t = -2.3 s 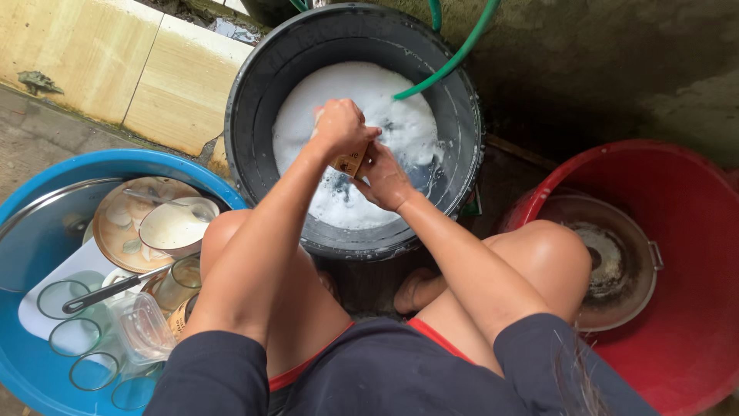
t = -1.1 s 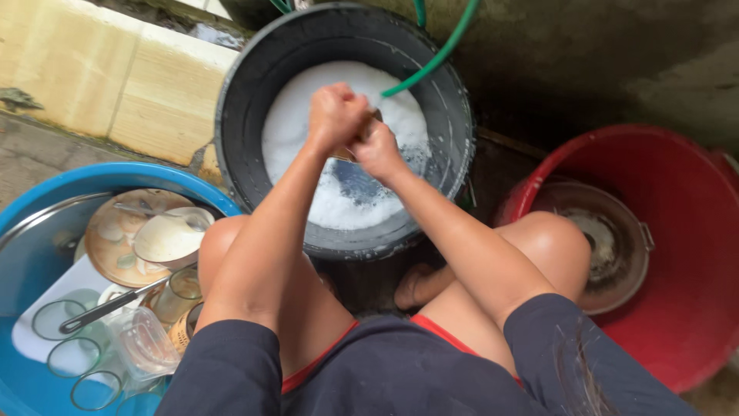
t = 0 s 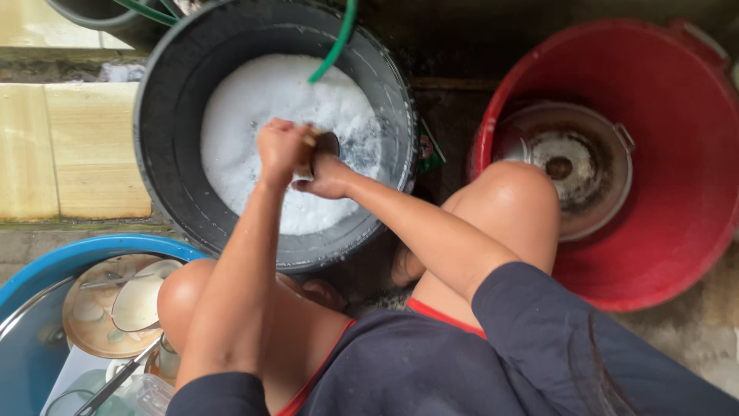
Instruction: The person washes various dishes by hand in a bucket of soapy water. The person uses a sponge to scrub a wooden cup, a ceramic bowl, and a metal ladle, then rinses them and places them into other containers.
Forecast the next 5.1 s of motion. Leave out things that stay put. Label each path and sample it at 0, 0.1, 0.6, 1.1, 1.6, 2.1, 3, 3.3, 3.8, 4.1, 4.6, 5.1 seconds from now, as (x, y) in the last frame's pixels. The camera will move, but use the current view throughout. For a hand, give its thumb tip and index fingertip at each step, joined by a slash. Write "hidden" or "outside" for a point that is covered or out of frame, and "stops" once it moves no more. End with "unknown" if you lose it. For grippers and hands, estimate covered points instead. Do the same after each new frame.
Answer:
tan ribbed mug: (316, 153) (315, 161) (327, 138) (310, 179) (317, 181) (310, 160) (316, 110) (311, 129) (326, 146) (320, 185) (319, 172) (313, 171)
yellow-green sponge: (308, 140) (317, 154) (318, 152) (318, 151) (325, 159) (313, 149) (339, 151) (319, 145) (333, 170) (339, 180) hidden hidden
left hand: (311, 126)/(302, 139) (310, 123)/(300, 135) (307, 116)/(307, 139) (299, 133)/(300, 151) (296, 178)/(307, 184) (303, 166)/(316, 171) (266, 97)/(282, 119) (275, 107)/(289, 134) (285, 122)/(304, 140) (320, 162)/(309, 175) (324, 184)/(325, 186) (302, 162)/(294, 177)
right hand: (296, 185)/(301, 159) (304, 144)/(295, 144) (307, 148)/(304, 150) (303, 153)/(319, 158) (314, 163)/(326, 144) (312, 163)/(310, 155) (353, 105)/(332, 115) (306, 148)/(313, 122) (328, 96)/(334, 122) (321, 158)/(318, 169) (330, 160)/(326, 165) (319, 159)/(320, 163)

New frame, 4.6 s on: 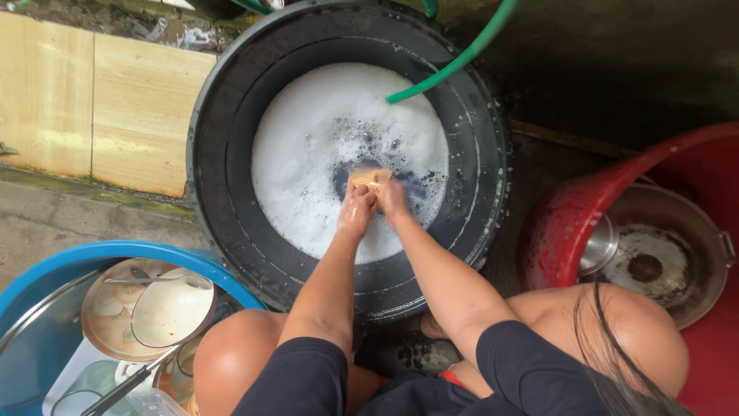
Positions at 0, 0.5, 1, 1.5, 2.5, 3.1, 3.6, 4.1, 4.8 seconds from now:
tan ribbed mug: (367, 185) (359, 180) (353, 179) (370, 180) (360, 196) (357, 187) (351, 156) (366, 143) (366, 166)
left hand: (371, 202)/(372, 204) (349, 170)/(335, 182) (358, 160)/(337, 176) (360, 164)/(348, 178) (358, 174)/(363, 182) (342, 167)/(356, 182) (343, 149)/(337, 139) (328, 134)/(340, 136) (344, 164)/(355, 172)
right hand: (380, 174)/(374, 176) (369, 171)/(368, 172) (358, 192)/(347, 185) (363, 183)/(363, 187) (361, 185)/(357, 184) (337, 205)/(341, 177) (352, 134)/(330, 136) (365, 144)/(356, 133) (412, 130)/(376, 135)

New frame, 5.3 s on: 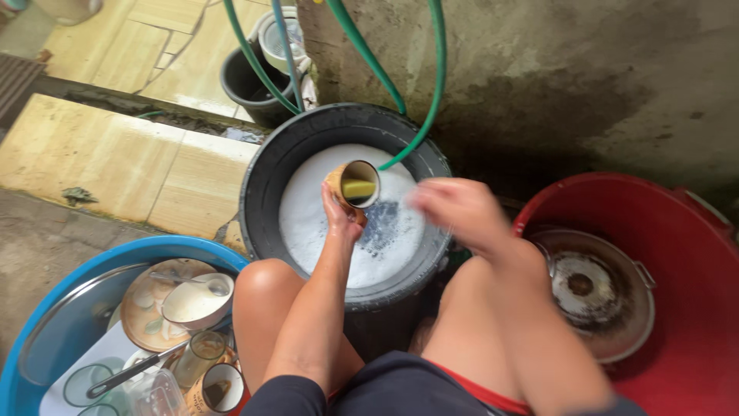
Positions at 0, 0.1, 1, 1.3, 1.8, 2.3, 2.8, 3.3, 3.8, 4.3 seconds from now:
tan ribbed mug: (354, 185) (356, 181) (373, 186) (362, 178) (366, 196) (362, 204) (365, 201) (364, 189) (370, 203) (342, 220)
yellow-green sponge: (359, 188) (361, 185) (383, 193) (368, 186) hidden hidden hidden hidden hidden hidden
left hand: (320, 184)/(348, 179) (323, 179)/(348, 175) (339, 178)/(357, 179) (329, 170)/(352, 190) (350, 186)/(356, 196) (329, 194)/(349, 205) (332, 198)/(349, 203) (338, 190)/(349, 178) (351, 197)/(370, 210) (327, 211)/(319, 222)
right hand: (417, 199)/(412, 207) (517, 250)/(501, 243) (372, 199)/(373, 180) (442, 226)/(443, 183) (371, 183)/(356, 180) (348, 223)/(348, 211) (402, 185)/(380, 193) (385, 170)/(366, 174) (382, 169)/(376, 181) (372, 241)/(380, 223)

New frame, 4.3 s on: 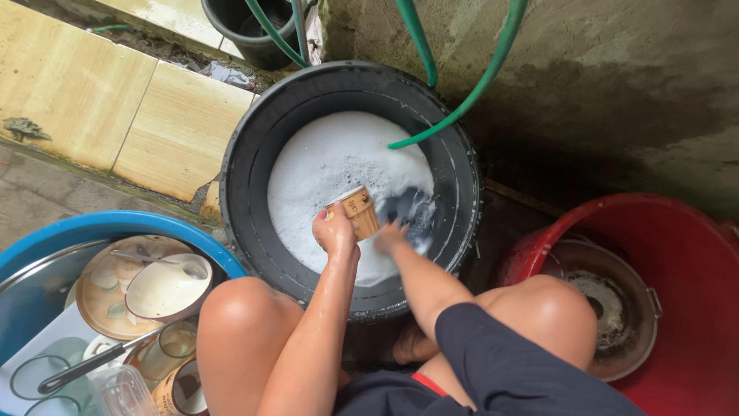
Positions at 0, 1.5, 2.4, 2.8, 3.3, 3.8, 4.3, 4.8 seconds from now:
tan ribbed mug: (354, 214) (387, 231) (395, 228) (386, 232) (399, 247) (397, 247) (386, 239) (380, 230)
yellow-green sponge: hidden (406, 201) (393, 219) (385, 229) hidden hidden hidden (384, 238)
left hand: (339, 203)/(327, 211) (374, 204)/(398, 204) (394, 195)/(388, 204) (354, 173)/(350, 200) (407, 215)/(392, 223) (399, 216)/(383, 230) (371, 192)/(364, 210) (372, 186)/(366, 199)
right hand: (380, 230)/(391, 209) (417, 190)/(395, 208) (386, 216)/(367, 225) (366, 273)/(379, 248) (375, 261)/(370, 248) (367, 259)/(361, 240) (368, 270)/(377, 258) (371, 232)/(378, 236)

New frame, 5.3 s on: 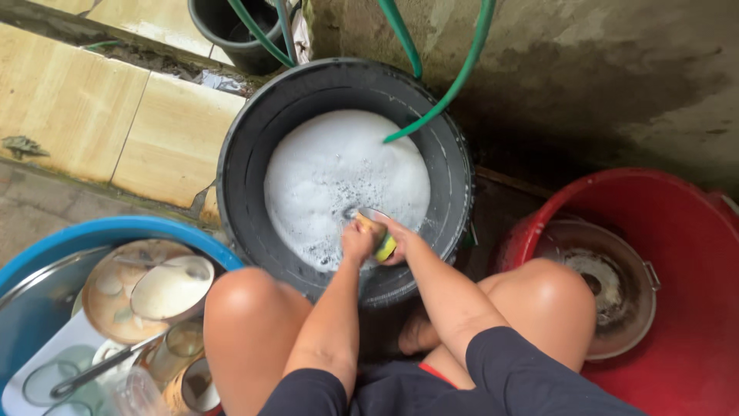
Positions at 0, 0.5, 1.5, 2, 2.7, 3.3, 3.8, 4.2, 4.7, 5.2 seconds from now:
tan ribbed mug: (368, 226) (397, 169) (384, 153) (356, 197) (375, 197) (380, 198) (341, 192) (400, 259) (386, 233) (397, 234)
yellow-green sponge: (386, 246) hidden hidden (421, 184) hidden hidden (382, 218) (386, 235) (392, 256) (423, 225)
left hand: (365, 224)/(363, 224) (372, 237)/(357, 238) (379, 189)/(379, 172) (329, 186)/(369, 191) (355, 190)/(367, 187) (379, 203)/(367, 198) (338, 199)/(333, 188) (377, 253)/(389, 247) (368, 235)/(382, 239) (372, 226)/(382, 237)
right hand: (375, 215)/(370, 238) (403, 184)/(407, 158) (383, 164)/(378, 154) (402, 190)/(408, 168) (387, 192)/(368, 184) (405, 165)/(384, 172) (370, 221)/(375, 194) (411, 237)/(399, 221) (381, 272)/(383, 253) (462, 174)/(438, 208)

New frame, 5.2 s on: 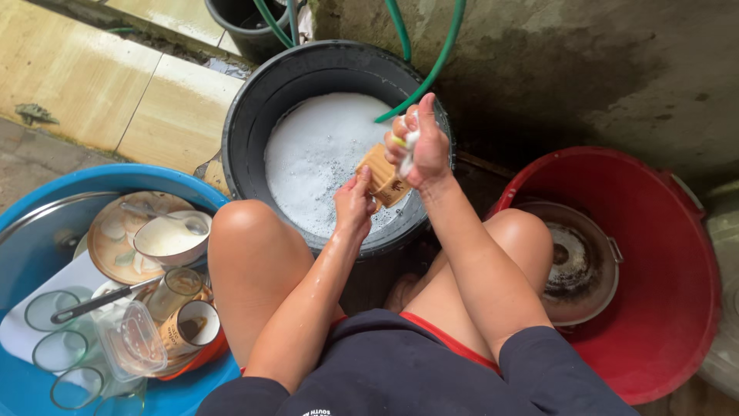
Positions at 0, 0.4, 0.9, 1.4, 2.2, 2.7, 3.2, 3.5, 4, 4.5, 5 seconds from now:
tan ribbed mug: (385, 176) (392, 172) (442, 156) (538, 327) (473, 273) (472, 280) (472, 280) (472, 280) hidden hidden hidden
yellow-green sponge: (403, 142) (398, 128) (479, 137) (479, 224) (478, 307) (549, 291) (511, 260) (517, 265) (527, 251) stops
green dish soap pouch: hidden hidden (459, 205) (459, 205) (459, 205) (459, 205) (459, 205) (462, 200) (469, 182) (481, 172) (539, 86)
orange-handled scissors: hidden hidden hidden (447, 188) (447, 188) (447, 188) (447, 188) (447, 188) (437, 187) (438, 179) (572, 56)
left hand: (363, 166)/(371, 178) (367, 161)/(373, 179) (384, 184)/(396, 178) (373, 200)/(375, 201) (507, 266)/(515, 265) (504, 199)/(507, 191) (414, 232)/(409, 234) (413, 233)/(409, 233) (430, 239)/(434, 235) (457, 232)/(460, 234) (434, 125)/(455, 126)
right hand: (436, 96)/(416, 127) (378, 131)/(382, 134) (475, 160)/(469, 141) (545, 339)/(540, 347) (474, 286)/(466, 288) (541, 278)/(536, 278) (497, 269)/(515, 250) (509, 256)/(522, 245) (435, 178)/(442, 176) (432, 186)/(438, 186) (563, 69)/(565, 60)

